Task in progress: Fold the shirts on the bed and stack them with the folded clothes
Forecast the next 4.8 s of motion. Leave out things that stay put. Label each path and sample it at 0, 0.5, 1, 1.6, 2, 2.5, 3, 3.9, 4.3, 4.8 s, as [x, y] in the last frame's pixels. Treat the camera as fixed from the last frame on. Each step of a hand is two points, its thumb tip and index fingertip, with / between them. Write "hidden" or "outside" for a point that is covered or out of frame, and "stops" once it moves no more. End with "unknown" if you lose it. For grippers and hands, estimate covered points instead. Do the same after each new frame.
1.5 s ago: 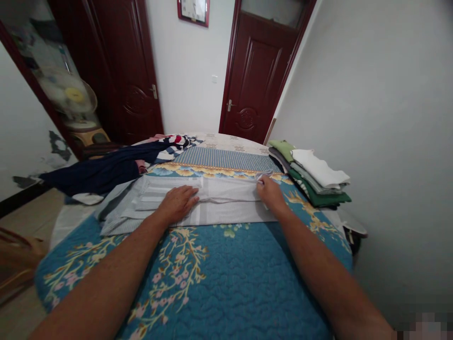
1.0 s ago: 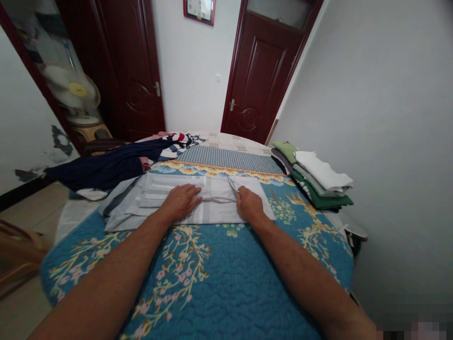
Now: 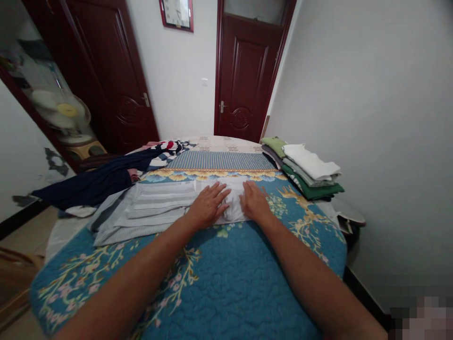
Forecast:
light grey striped polo shirt: [180, 206] [179, 206] [179, 206] [179, 206] [179, 206] [179, 206] [185, 204] [193, 204] [224, 199] [223, 199]
left hand: [226, 206]/[230, 192] [230, 216]/[229, 200] [230, 217]/[228, 200] [230, 216]/[228, 200] [229, 216]/[227, 200] [220, 215]/[222, 203] [194, 199]/[194, 194] [190, 198]/[189, 194] [196, 198]/[196, 193] [159, 185]/[157, 183]
right hand: [241, 195]/[242, 184] [238, 196]/[243, 187] [236, 182]/[244, 177] [240, 193]/[247, 184] [245, 209]/[252, 196] [258, 216]/[260, 203] [253, 187]/[253, 194] [254, 186]/[253, 189] [283, 187]/[282, 190] [278, 175]/[279, 176]

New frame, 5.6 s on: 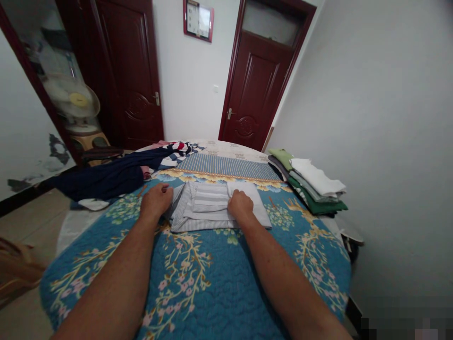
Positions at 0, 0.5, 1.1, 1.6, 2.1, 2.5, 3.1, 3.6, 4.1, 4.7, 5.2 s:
left hand: [171, 188]/[170, 187] [172, 188]/[171, 187] [198, 189]/[200, 185] [237, 230]/[237, 214] [238, 230]/[236, 215] [234, 223]/[235, 214] [232, 224]/[233, 211] [237, 220]/[244, 211] [247, 224]/[238, 205] [242, 224]/[230, 205] [242, 224]/[230, 204]
right hand: [234, 198]/[235, 196] [230, 202]/[230, 200] [224, 234]/[226, 237] [242, 200]/[244, 190] [240, 189]/[246, 184] [246, 184]/[249, 184] [250, 206]/[253, 196] [255, 224]/[255, 210] [255, 224]/[254, 212] [231, 198]/[232, 190] [239, 189]/[244, 183]

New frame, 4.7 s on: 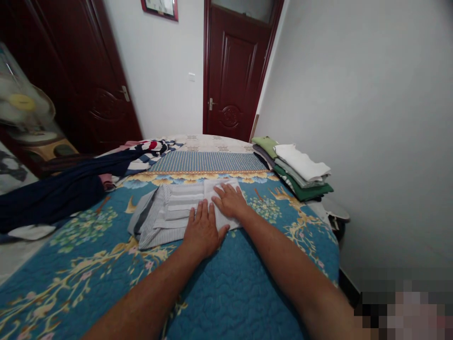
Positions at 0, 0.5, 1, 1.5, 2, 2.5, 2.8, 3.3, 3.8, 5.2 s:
light grey striped polo shirt: [190, 210] [190, 210] [190, 210] [191, 216] [187, 217] [174, 217] [160, 222] [159, 222] [170, 215] [175, 216]
left hand: [226, 225]/[212, 205] [226, 225]/[212, 205] [226, 229]/[211, 208] [153, 199]/[150, 192] [145, 211]/[145, 219] [147, 211]/[143, 217] [146, 210]/[144, 216] [145, 206]/[138, 197] [164, 217]/[165, 205] [177, 197]/[177, 190]
right hand: [212, 199]/[214, 188] [221, 187]/[227, 179] [241, 212]/[248, 201] [246, 200]/[246, 207] [238, 197]/[242, 200] [210, 178]/[212, 180] [172, 188]/[175, 194] [168, 198]/[168, 201] [182, 211]/[185, 197] [185, 191]/[194, 183]

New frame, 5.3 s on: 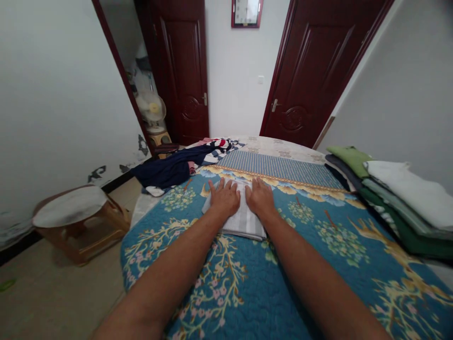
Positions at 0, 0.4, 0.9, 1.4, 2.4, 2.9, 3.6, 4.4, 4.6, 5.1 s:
light grey striped polo shirt: [238, 209] [238, 209] [238, 209] [238, 209] [239, 207] [237, 206] [229, 196] [255, 198] [258, 213] [257, 212]
left hand: [238, 191]/[239, 185] [239, 192]/[238, 187] [245, 200]/[251, 190] [262, 192]/[262, 187] [225, 236]/[231, 225] [216, 224]/[229, 219] [201, 195]/[199, 183] [228, 190]/[231, 183] [236, 197]/[233, 193] [231, 203]/[230, 187]
right hand: [247, 187]/[252, 180] [241, 208]/[246, 194] [242, 246]/[246, 219] [242, 246]/[245, 219] [249, 240]/[247, 221] [249, 238]/[247, 220] [244, 199]/[244, 197] [277, 186]/[273, 181] [282, 213]/[283, 212] [288, 213]/[288, 202]

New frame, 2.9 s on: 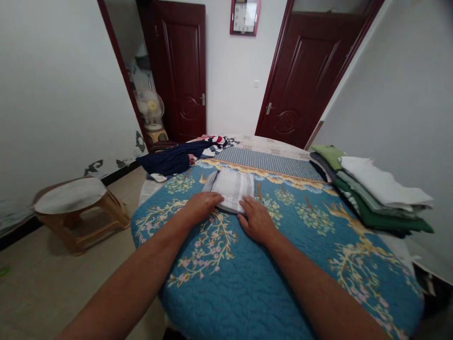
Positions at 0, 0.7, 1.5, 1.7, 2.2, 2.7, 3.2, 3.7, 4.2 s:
light grey striped polo shirt: [231, 190] [224, 181] [245, 180] [248, 196] stops
left hand: [213, 205]/[223, 202] [200, 179]/[199, 169] [223, 174]/[226, 171] [230, 183]/[228, 181] [226, 189]/[225, 176] [241, 193]/[241, 180] [233, 192]/[228, 182] [231, 190]/[227, 176] [225, 189]/[223, 180]
right hand: [240, 215]/[239, 202] [237, 184]/[236, 183] [263, 171]/[261, 169] [268, 197]/[270, 196] [274, 198]/[274, 190] [263, 195]/[268, 181] [258, 204]/[266, 192] [262, 208]/[271, 196] [278, 202]/[279, 193]

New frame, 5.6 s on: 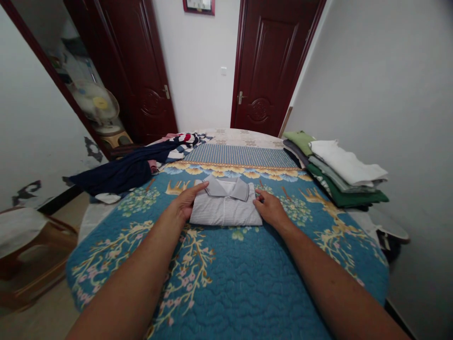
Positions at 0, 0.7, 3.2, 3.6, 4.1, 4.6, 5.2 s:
light grey striped polo shirt: [226, 202] [228, 200] hidden [315, 142] stops
navy shirt with striped sleeves: [122, 172] [122, 172] [122, 172] [122, 172] [125, 173] [132, 167] [201, 178]
left hand: [213, 186]/[214, 187] [213, 197]/[216, 184] [213, 189]/[211, 184] [191, 181]/[189, 177] [123, 186]/[106, 191] [125, 178]/[125, 180] [231, 215]/[235, 212]

